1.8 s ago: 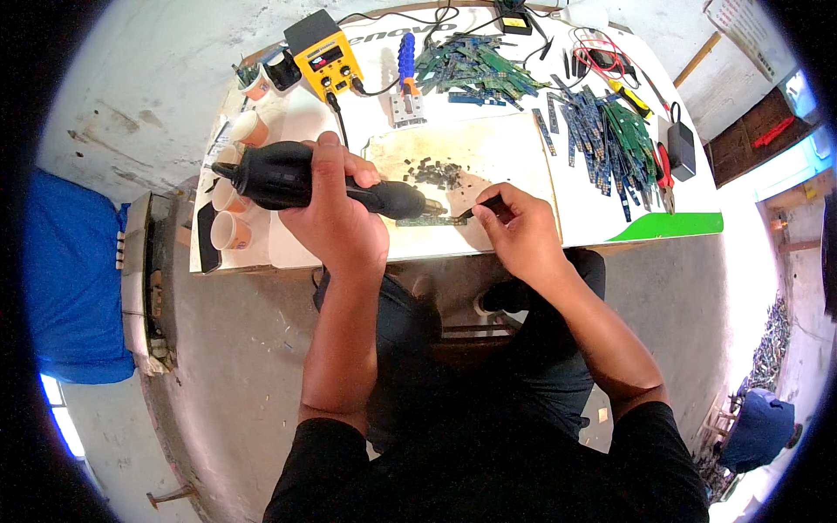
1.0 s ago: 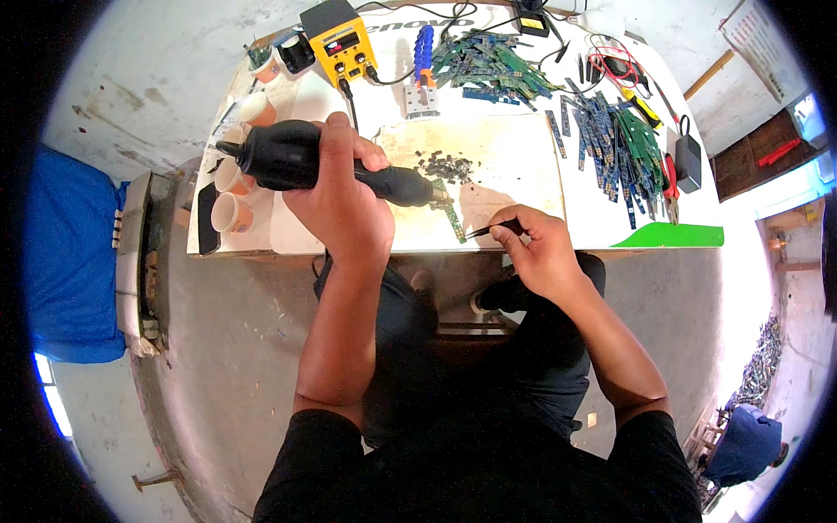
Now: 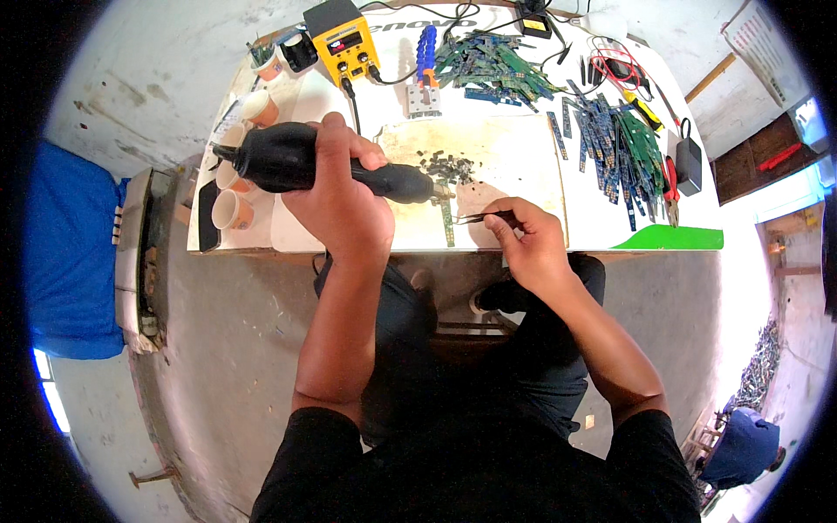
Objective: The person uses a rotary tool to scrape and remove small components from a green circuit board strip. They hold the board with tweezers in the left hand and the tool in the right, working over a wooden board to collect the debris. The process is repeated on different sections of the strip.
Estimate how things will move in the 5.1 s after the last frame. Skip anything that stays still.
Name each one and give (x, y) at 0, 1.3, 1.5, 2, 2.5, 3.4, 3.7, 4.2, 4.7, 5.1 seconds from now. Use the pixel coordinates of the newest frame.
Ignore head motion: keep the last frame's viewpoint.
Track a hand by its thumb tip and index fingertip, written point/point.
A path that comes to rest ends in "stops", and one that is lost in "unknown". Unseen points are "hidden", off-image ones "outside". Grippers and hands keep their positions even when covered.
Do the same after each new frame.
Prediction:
black curved tweezers: (485, 216) (470, 262) (479, 254) (573, 174) (576, 174) (570, 114) (564, 52) (674, 153) (654, 157) (638, 160)
green circuit board strip: (447, 222) (443, 228) (445, 223) (519, 183) (524, 181) (523, 128) hidden hidden hidden hidden
right hand: (492, 222)/(494, 216) (493, 273)/(480, 267) (503, 263)/(493, 258) (582, 174)/(579, 172) (586, 173)/(582, 172) (578, 112)/(576, 113) (572, 40)/(575, 42) (672, 147)/(669, 148) (618, 164)/(630, 169) (629, 167)/(635, 175)

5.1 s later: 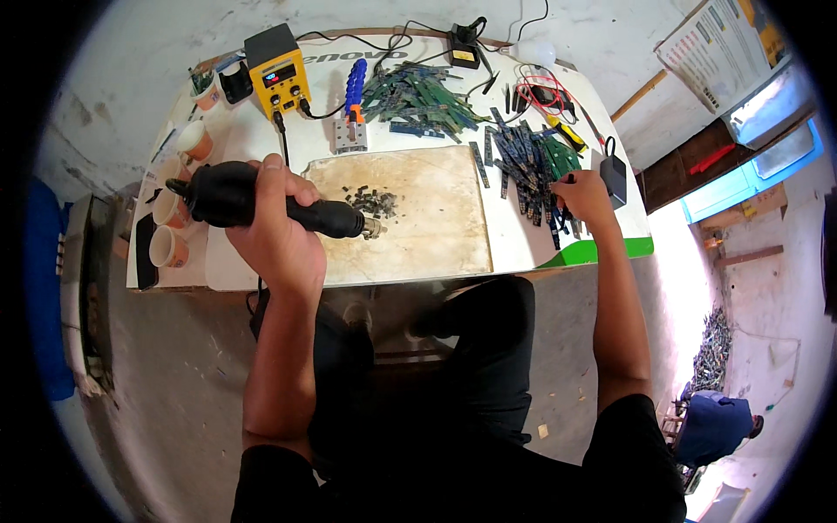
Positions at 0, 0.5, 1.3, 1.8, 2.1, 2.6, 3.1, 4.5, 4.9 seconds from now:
black hot air gun: (251, 197) (234, 210) (215, 214) (222, 213) (239, 204) (254, 201) (261, 205) stops
black curved tweezers: (562, 182) (452, 245) (435, 207) (468, 197) (461, 218) (525, 207) (516, 209) stops
blue circuit board strip: hidden (411, 259) (385, 218) (384, 249) stops
left hand: (276, 160)/(265, 168) (256, 166)/(250, 179) (239, 166)/(232, 183) (242, 168)/(237, 184) (269, 162)/(264, 182) (289, 163)/(283, 177) (307, 171)/(294, 173) (304, 165)/(305, 182) (304, 166)/(306, 184)
right hand: (553, 190)/(560, 197) (449, 263)/(456, 257) (432, 218)/(436, 215) (450, 208)/(446, 202) (481, 210)/(461, 206) (546, 208)/(530, 202) (522, 211)/(520, 204) stops

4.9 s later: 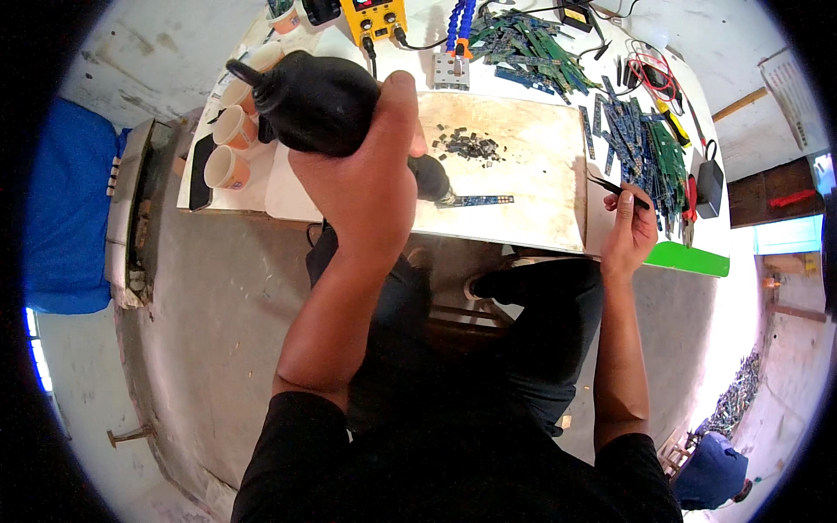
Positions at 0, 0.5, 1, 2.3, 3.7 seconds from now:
black hot air gun: (348, 120) (361, 130) (353, 125) (360, 130) (374, 130)
black curved tweezers: (619, 191) (611, 192) (579, 190) stops
left hand: (406, 85)/(405, 108) (422, 94)/(410, 115) (414, 94)/(392, 96) (420, 105)/(411, 117) (433, 105)/(412, 109)
right hand: (625, 196)/(623, 186) (619, 197)/(615, 186) (592, 194)/(585, 183) stops

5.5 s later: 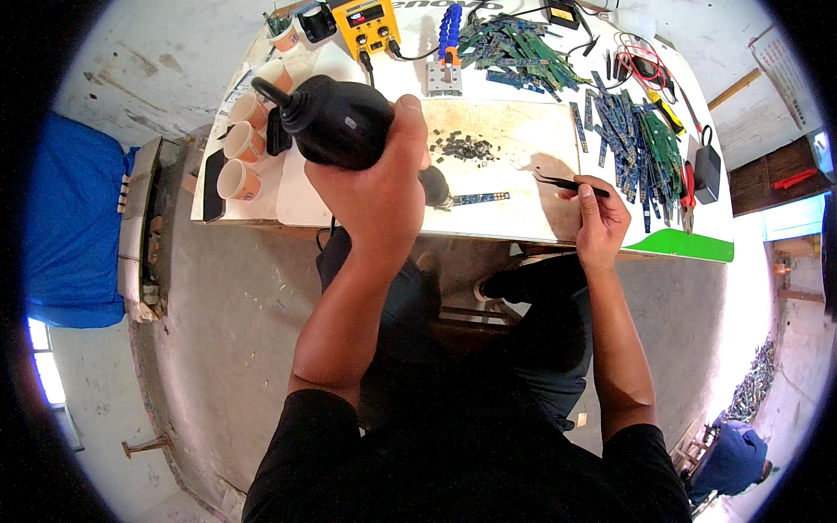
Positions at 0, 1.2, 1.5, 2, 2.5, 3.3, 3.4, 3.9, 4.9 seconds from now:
left hand: (411, 109)/(393, 113) (410, 102)/(371, 103) (410, 109)/(379, 112) (399, 106)/(382, 115) (420, 107)/(400, 114) (409, 109)/(387, 111) (411, 111)/(390, 113) (415, 108)/(398, 112) (397, 107)/(379, 113)

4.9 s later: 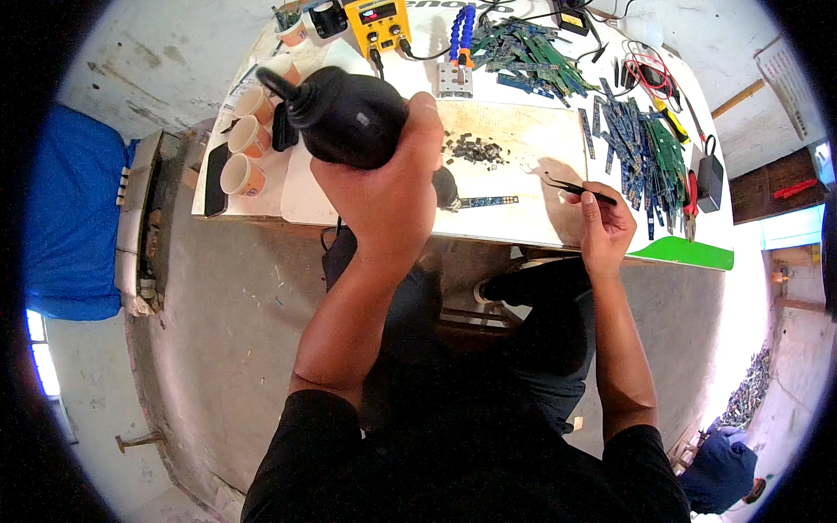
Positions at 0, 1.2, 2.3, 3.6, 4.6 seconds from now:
black hot air gun: (366, 128) (351, 119) (358, 114) (353, 115) (334, 120)
black curved tweezers: (582, 191) (484, 186) (481, 184) (483, 183) (499, 164)
left hand: (416, 107)/(397, 112) (401, 99)/(385, 101) (406, 95)/(393, 105) (403, 94)/(389, 102) (392, 90)/(384, 106)
right hand: (586, 193)/(584, 184) (487, 190)/(485, 182) (487, 194)/(485, 185) (488, 191)/(485, 179) (503, 168)/(503, 158)

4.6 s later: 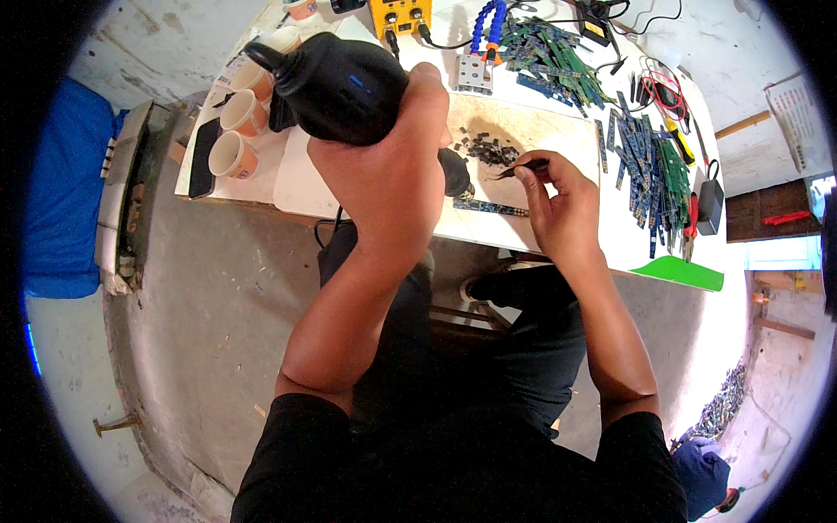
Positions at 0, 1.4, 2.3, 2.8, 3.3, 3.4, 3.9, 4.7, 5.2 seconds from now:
black hot air gun: (361, 102) (372, 97) (372, 97) (369, 97) (366, 98) (360, 99) (371, 98) (391, 102) (390, 101)
black curved tweezers: (519, 169) (497, 203) (500, 204) (497, 204) (510, 194) (526, 175) (512, 199) (520, 202) (520, 201)
left hand: (435, 77)/(423, 94) (439, 80)/(421, 96) (433, 79)/(415, 89) (434, 78)/(418, 96) (432, 78)/(422, 100) (430, 78)/(423, 101) (439, 82)/(415, 86) (456, 87)/(447, 102) (456, 85)/(451, 105)
right hand: (522, 174)/(524, 164) (499, 207)/(504, 199) (503, 209)/(507, 202) (500, 209)/(504, 201) (514, 197)/(516, 188) (524, 187)/(527, 176) (515, 204)/(519, 195) (521, 209)/(525, 200) (521, 207)/(524, 200)

